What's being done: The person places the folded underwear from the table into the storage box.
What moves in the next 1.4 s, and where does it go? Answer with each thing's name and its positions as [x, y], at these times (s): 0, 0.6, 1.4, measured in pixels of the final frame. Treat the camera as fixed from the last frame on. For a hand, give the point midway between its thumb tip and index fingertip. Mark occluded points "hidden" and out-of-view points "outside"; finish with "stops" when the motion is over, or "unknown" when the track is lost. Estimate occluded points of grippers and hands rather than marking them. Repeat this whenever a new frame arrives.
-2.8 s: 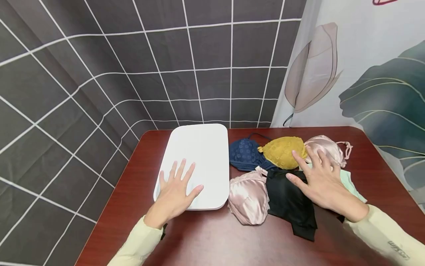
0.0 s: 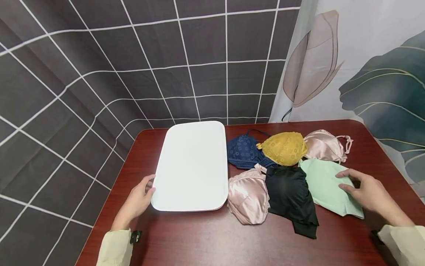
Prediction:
mint green bra: [329, 188] [336, 178] [302, 160]
right hand: [343, 183] [359, 170] [331, 152]

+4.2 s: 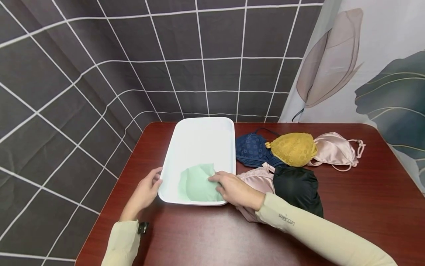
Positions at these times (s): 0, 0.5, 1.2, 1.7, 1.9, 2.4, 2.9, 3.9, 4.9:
black bra: [298, 194] [298, 194] [298, 194] [298, 194] [298, 194] [298, 194] [298, 194] [305, 197] [315, 186]
right hand: [214, 184] [228, 175] [267, 162] [282, 165] [293, 168] [311, 180] [305, 188] [307, 184] [322, 179]

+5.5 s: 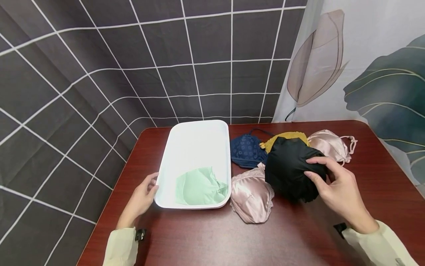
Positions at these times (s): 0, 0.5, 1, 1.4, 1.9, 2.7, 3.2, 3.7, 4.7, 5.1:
black bra: [294, 168] [282, 159] [270, 153] [251, 153] [223, 156] [197, 181] [201, 185] [201, 187] [204, 188] [204, 188]
right hand: [311, 169] [302, 161] [291, 155] [271, 153] [241, 155] [205, 178] [209, 181] [208, 187] [251, 162] [263, 162]

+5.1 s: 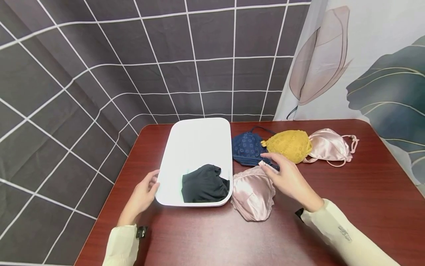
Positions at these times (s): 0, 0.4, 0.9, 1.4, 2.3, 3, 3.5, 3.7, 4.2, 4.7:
pink satin bra with lace trim: [253, 194] [253, 194] [253, 194] [253, 194] [252, 188] [254, 176] [257, 161] [255, 154] [234, 148] [198, 159]
right hand: [265, 161] [272, 170] [272, 183] [267, 184] [260, 184] [267, 176] [272, 163] [271, 157] [249, 149] [213, 163]

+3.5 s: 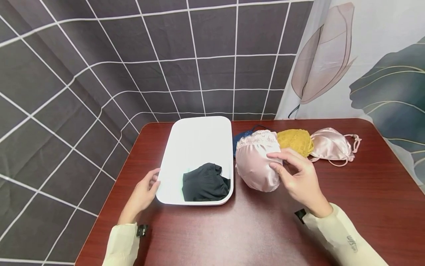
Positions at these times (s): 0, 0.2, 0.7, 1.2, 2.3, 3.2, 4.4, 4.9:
pink satin bra with lace trim: [258, 161] [257, 155] [238, 149] [200, 160] [201, 182] stops
right hand: [273, 163] [272, 157] [251, 149] [214, 163] [211, 173] [229, 166] [305, 147] [335, 141]

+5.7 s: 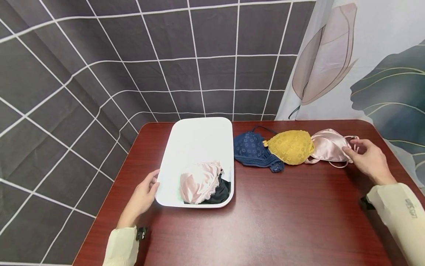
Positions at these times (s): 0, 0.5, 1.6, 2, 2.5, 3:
pink satin bra with thin straps: [330, 146] [330, 146] [333, 141] [344, 128] [340, 106] [314, 89]
right hand: [353, 145] [346, 143] [353, 138] [366, 125] [367, 107] [344, 90]

